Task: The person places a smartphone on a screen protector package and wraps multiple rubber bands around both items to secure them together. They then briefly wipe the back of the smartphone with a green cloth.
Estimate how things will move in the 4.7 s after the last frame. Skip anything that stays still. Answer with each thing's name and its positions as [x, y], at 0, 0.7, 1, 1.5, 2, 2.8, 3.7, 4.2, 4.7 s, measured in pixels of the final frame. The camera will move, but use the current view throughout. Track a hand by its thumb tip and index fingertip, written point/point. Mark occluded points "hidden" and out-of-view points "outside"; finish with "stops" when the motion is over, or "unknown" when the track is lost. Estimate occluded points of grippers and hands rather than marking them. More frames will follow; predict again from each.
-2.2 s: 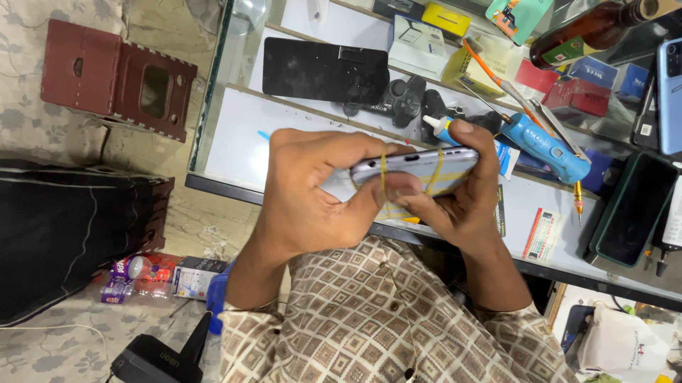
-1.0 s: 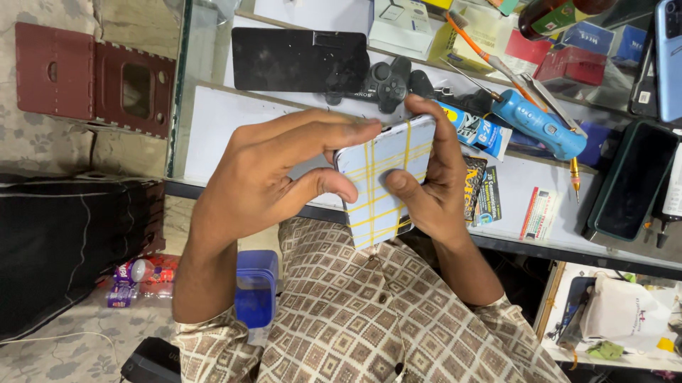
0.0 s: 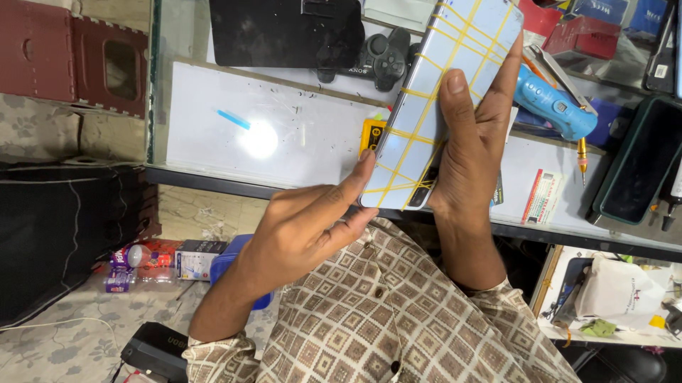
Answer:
light blue smartphone wrapped in yellow rubber bands: [437, 106] [443, 110] [473, 114] [470, 158] [409, 182] [424, 163] [452, 188] [469, 203] [469, 203]
green cleaning cloth: hidden hidden hidden hidden [388, 157] outside hidden hidden hidden
left hand: [371, 216]/[368, 153] [369, 216]/[362, 157] [388, 193]/[387, 146] [349, 171]/[379, 158] [361, 198]/[368, 195] [390, 181]/[394, 132] unknown
right hand: [454, 80]/[506, 30] [465, 95]/[521, 57] [514, 125]/[556, 82] [568, 225]/[560, 85] [482, 188]/[479, 127] [446, 170]/[490, 140] [508, 286]/[509, 282] [491, 302]/[495, 301] [650, 278]/[655, 273]

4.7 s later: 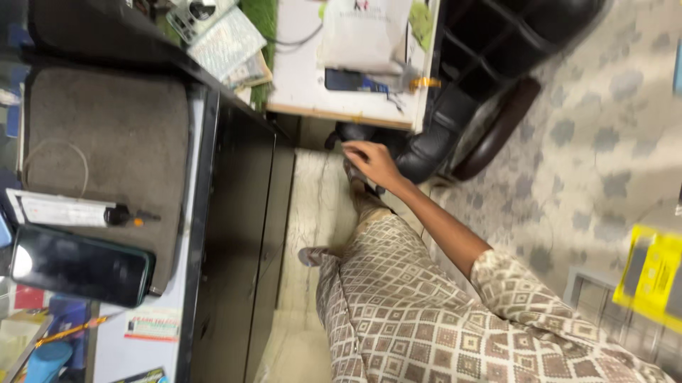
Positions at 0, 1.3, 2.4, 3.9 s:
left hand: [254, 339]/[236, 335] [342, 149]/[336, 131] outside outside
right hand: [348, 157]/[345, 146] [356, 146]/[351, 138] outside outside

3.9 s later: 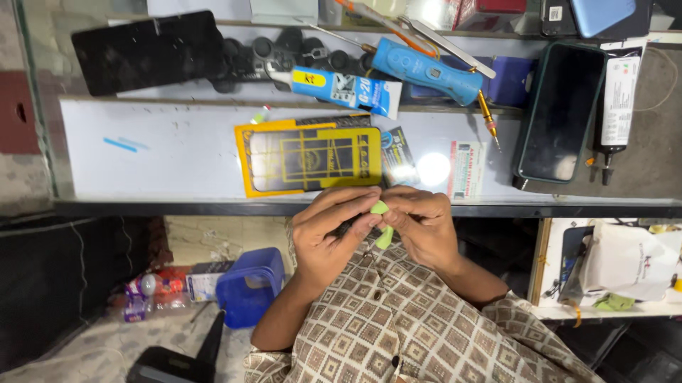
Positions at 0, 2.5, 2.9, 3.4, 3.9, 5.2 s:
light blue smartphone wrapped in yellow rubber bands: [315, 160] [315, 160] [318, 167] [312, 174] [308, 165] [324, 201]
left hand: [376, 217]/[373, 195] [228, 181]/[224, 170] [300, 202]/[284, 148] [309, 206]/[302, 134] [248, 176]/[333, 156] [290, 196]/[353, 178]
right hand: [387, 215]/[377, 207] outside [523, 7]/outside [432, 165]/[441, 151] [409, 154]/[421, 145] [338, 150]/[323, 139]

